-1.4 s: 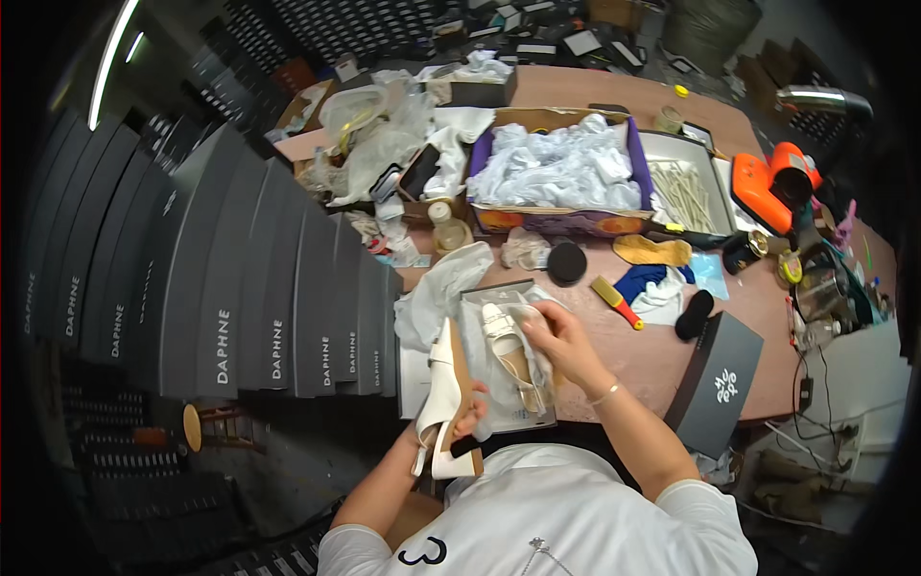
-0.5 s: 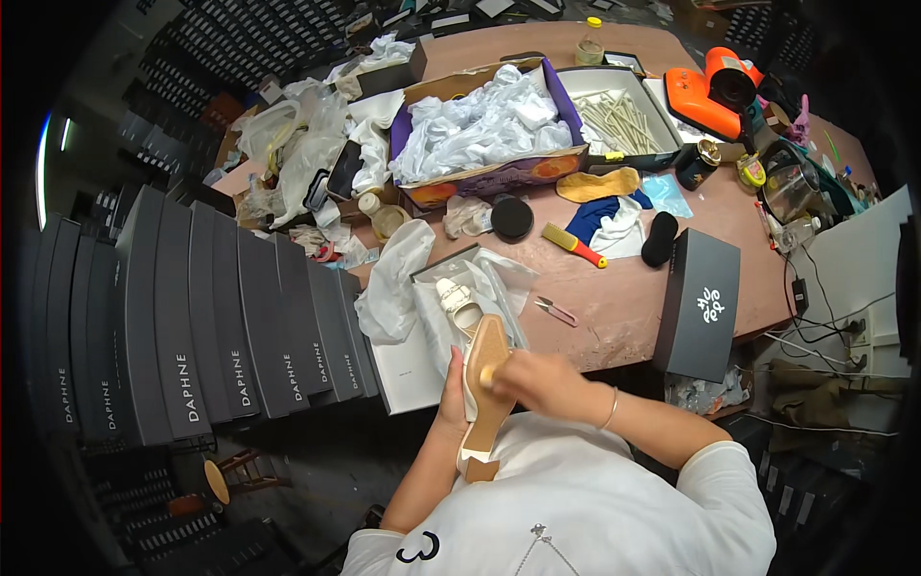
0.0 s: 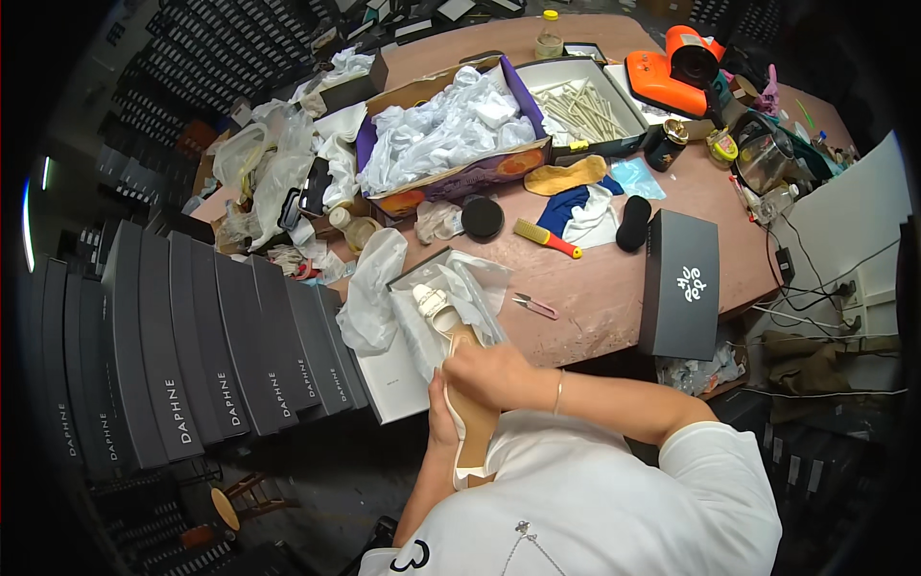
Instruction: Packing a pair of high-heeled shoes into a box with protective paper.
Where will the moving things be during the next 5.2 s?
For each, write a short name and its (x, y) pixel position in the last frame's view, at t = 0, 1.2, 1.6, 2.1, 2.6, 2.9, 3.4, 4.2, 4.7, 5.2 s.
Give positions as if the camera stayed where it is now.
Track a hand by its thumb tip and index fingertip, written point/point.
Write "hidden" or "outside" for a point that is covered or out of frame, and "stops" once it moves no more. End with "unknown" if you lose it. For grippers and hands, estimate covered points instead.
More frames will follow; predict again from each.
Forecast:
white slingback high-heeled shoe: (471, 408) (464, 407) (451, 399) (446, 406) (454, 404) (431, 405) (395, 366) (392, 361) (397, 392) (462, 404)
yellow wiping cloth: hidden hidden (448, 407) (453, 389) (442, 321) (456, 334) (560, 268) stops
translucent tissue paper sheet: hidden hidden hidden hidden hidden hidden (438, 355) (458, 352) (437, 340) (428, 349)
left hand: (433, 362)/(478, 353) (422, 363)/(468, 352) (412, 361)/(448, 348) (407, 360)/(443, 347) (417, 354)/(458, 347) (387, 364)/(427, 350) (391, 339)/(358, 318) (378, 371)/(378, 370) (396, 415)/(397, 388) (438, 372)/(467, 352)
right hand: (458, 391)/(459, 387) (455, 382)/(444, 373) (467, 425)/(457, 416) (469, 403)/(461, 397) (458, 371)/(450, 362) (461, 336)/(464, 328) (484, 310)/(484, 296) (495, 329)/(495, 332) (460, 318)/(456, 318) (475, 351)/(467, 358)

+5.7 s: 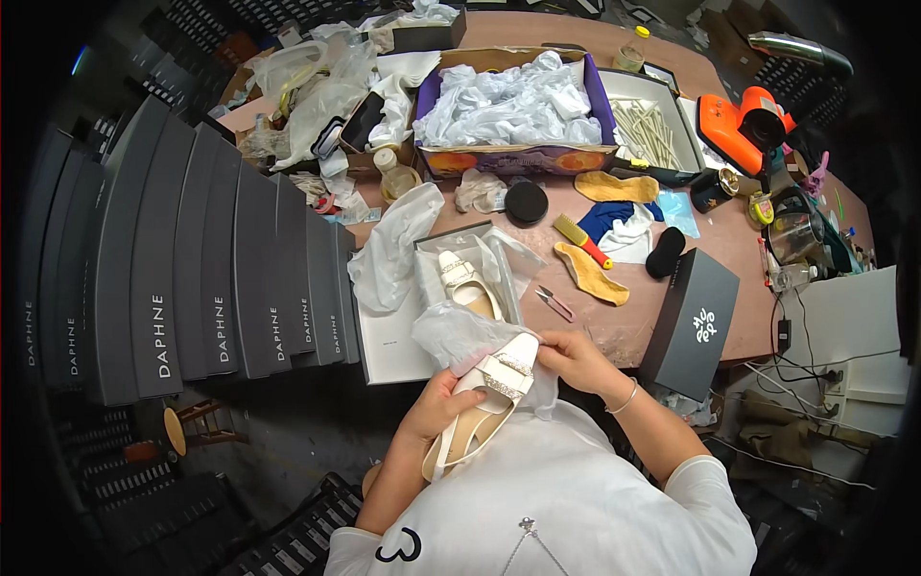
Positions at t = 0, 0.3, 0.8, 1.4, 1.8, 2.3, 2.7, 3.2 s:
white slingback high-heeled shoe: (484, 402) (480, 412) (453, 402) (427, 388) (437, 366) (446, 372) (429, 372) (432, 375)
white slingback high-heeled shoe: (468, 288) (468, 288) (468, 288) (468, 288) (468, 288) (468, 288) (465, 294) (555, 278)
translucent tissue paper sheet: (463, 337) (483, 353) (468, 353) (458, 336) (438, 299) (423, 322) (398, 330) (408, 323)
left hand: (485, 396)/(494, 356) (483, 400)/(489, 364) (459, 380)/(461, 341) (427, 360)/(419, 319) (421, 338)/(403, 305) (420, 338)/(404, 312) (408, 346)/(387, 324) (415, 341)/(401, 317)
right hand: (535, 351)/(524, 350) (512, 351)/(490, 312) (493, 403)/(479, 389) (498, 321)/(496, 323) (466, 290)/(465, 288) (430, 379)/(426, 369) (480, 338)/(482, 315) (581, 293)/(597, 291)

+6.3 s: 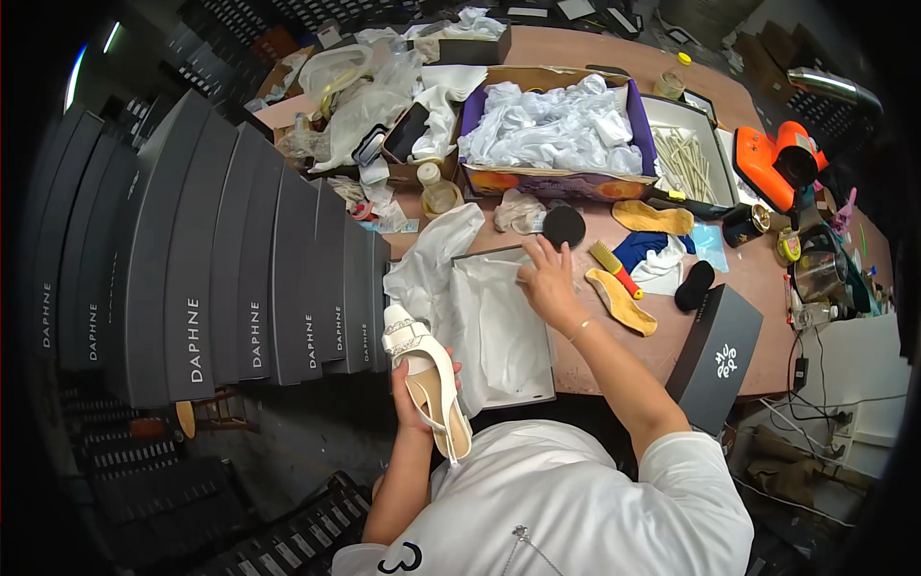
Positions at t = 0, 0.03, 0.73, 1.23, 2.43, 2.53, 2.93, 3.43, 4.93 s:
white slingback high-heeled shoe: (426, 380) (424, 382) (458, 381) (474, 425) (463, 417) (448, 405) (441, 389) (460, 385) (466, 405)
yellow wiping cloth: (622, 302) (622, 302) (622, 302) (622, 302) (622, 302) (622, 302) (595, 280) (594, 301) (463, 355)
translucent tissue paper sheet: hidden hidden (506, 295) (480, 317) (504, 325) (495, 318) stops
white fabric dust bag: (502, 328) (500, 324) (628, 263) stops
left hand: (401, 358)/(432, 343) (397, 360)/(428, 344) (445, 354)/(480, 354) (447, 378)/(497, 386) (465, 404)/(466, 381) (442, 384)/(448, 364) (436, 359)/(470, 354) (461, 353)/(491, 355) (452, 358)/(462, 353)
right hand: (528, 280)/(534, 263) (529, 277)/(535, 263) (502, 322)/(497, 315) (501, 306)/(503, 292) (525, 343)/(530, 341) (516, 325)/(518, 315) (603, 302)/(608, 284) (598, 300)/(597, 295) (470, 397)/(468, 392)

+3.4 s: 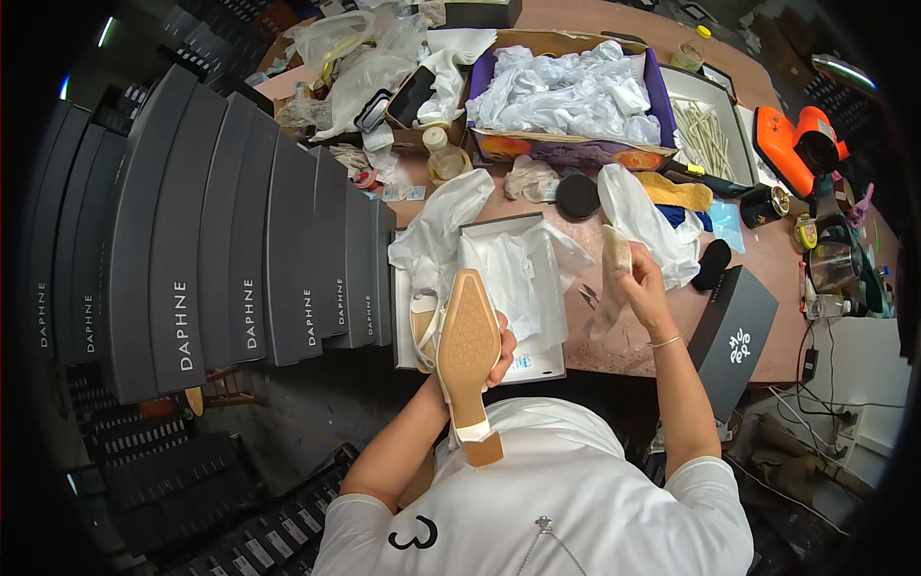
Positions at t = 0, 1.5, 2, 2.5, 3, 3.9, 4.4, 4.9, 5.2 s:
white slingback high-heeled shoe: (469, 360) (474, 378) (479, 376) (441, 381) (443, 353) (512, 395) stops
yellow wiping cloth: (613, 276) (471, 328) (478, 364) (613, 272) stops
translucent tissue paper sheet: (508, 284) (508, 284) (508, 284) (508, 284) (507, 299) (500, 328) (494, 336) (493, 340) (500, 332)
left hand: (472, 326)/(503, 329) (462, 328)/(472, 324) (498, 348)/(507, 328) (446, 342)/(483, 333) (428, 313)/(454, 309) (490, 352)/(522, 358) (469, 356)/(488, 353) (488, 376)/(506, 355) (505, 386)/(515, 353)
right hand: (617, 276)/(616, 270) (480, 373)/(478, 368) (505, 380)/(508, 370) (557, 290)/(552, 251) (510, 301)/(532, 256) (538, 358)/(530, 336) (563, 383)/(555, 371) (553, 355)/(545, 346) (562, 340)/(552, 325)

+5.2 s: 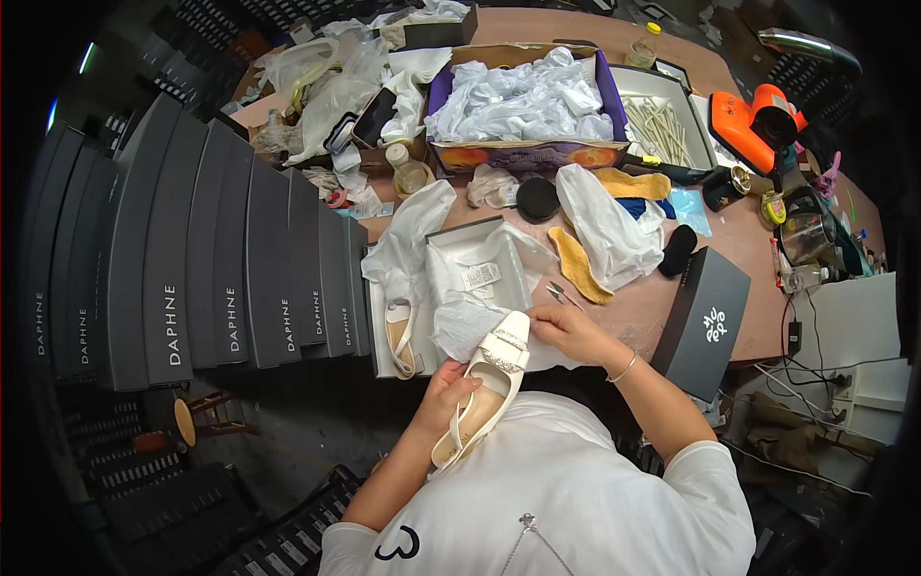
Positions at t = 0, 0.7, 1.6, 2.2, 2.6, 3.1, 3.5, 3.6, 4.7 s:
white slingback high-heeled shoe: (486, 389) (469, 400) (442, 369) (460, 359) (453, 367) (455, 359) (456, 358) (464, 359) (442, 362)
translucent tissue paper sheet: (468, 328) (496, 340) (476, 301) (450, 299) (434, 307) (471, 304) (450, 297) (439, 292) (417, 317)
left hand: (478, 381)/(486, 350) (464, 361)/(477, 337) (434, 346)/(435, 319) (444, 331)/(438, 308) (427, 339)/(422, 306) (445, 334)/(439, 313) (441, 332)/(429, 309) (444, 327)/(428, 305) (425, 335)/(418, 321)
right hand: (529, 332)/(519, 320) (500, 401)/(490, 383) (507, 323)/(506, 305) (457, 349)/(443, 339) (453, 342)/(446, 336) (512, 286)/(510, 293) (473, 286)/(469, 273) (455, 318)/(443, 301) (479, 334)/(474, 309)

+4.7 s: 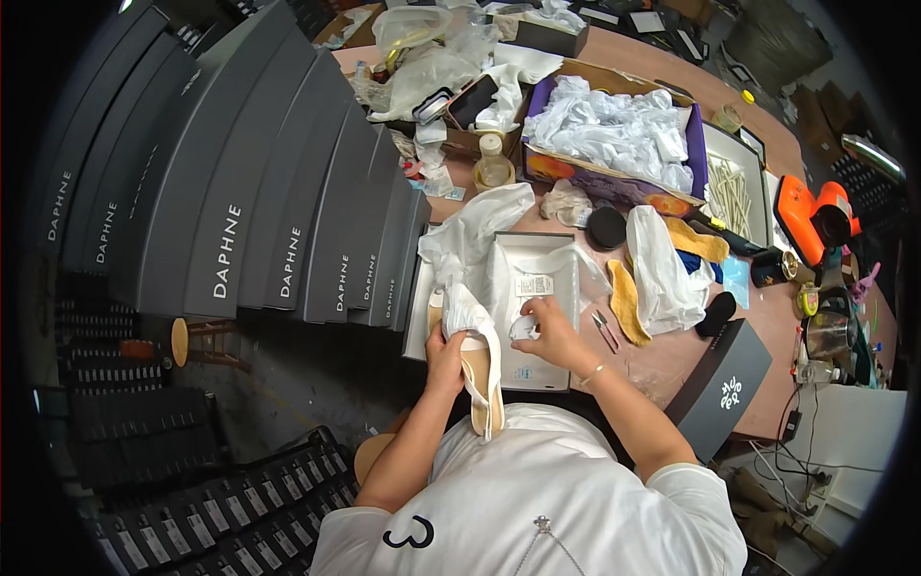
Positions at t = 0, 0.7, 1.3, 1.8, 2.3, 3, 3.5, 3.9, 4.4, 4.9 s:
white slingback high-heeled shoe: (475, 360) (516, 360) (535, 354) (525, 337) (553, 311) (734, 369) (706, 339) (576, 338) (532, 323) (597, 317)
translucent tissue paper sheet: (465, 310) (508, 290) (533, 293) (531, 286) (546, 272) (748, 328) (718, 282) (593, 275) (566, 275) (620, 273)
white fabric dust bag: (665, 274) (665, 274) (665, 274) (665, 274) (665, 274) (648, 268) (524, 232) (524, 268) stops
left hand: (467, 329)/(462, 313) (496, 338)/(494, 304) (519, 332)/(514, 294) (517, 327)/(526, 288) (547, 309)/(547, 283) (639, 289)/(642, 280) (493, 263)/(508, 236) (587, 449)/(570, 365) (523, 386)/(507, 330) (592, 383)/(575, 338)
right hand: (519, 342)/(522, 317) (509, 346)/(508, 331) (534, 344)/(518, 313) (521, 323)/(555, 265) (538, 386)/(568, 339) (738, 400)/(728, 376) (718, 377)/(699, 349) (577, 374)/(562, 345) (643, 333)/(640, 335) (702, 310)/(718, 295)

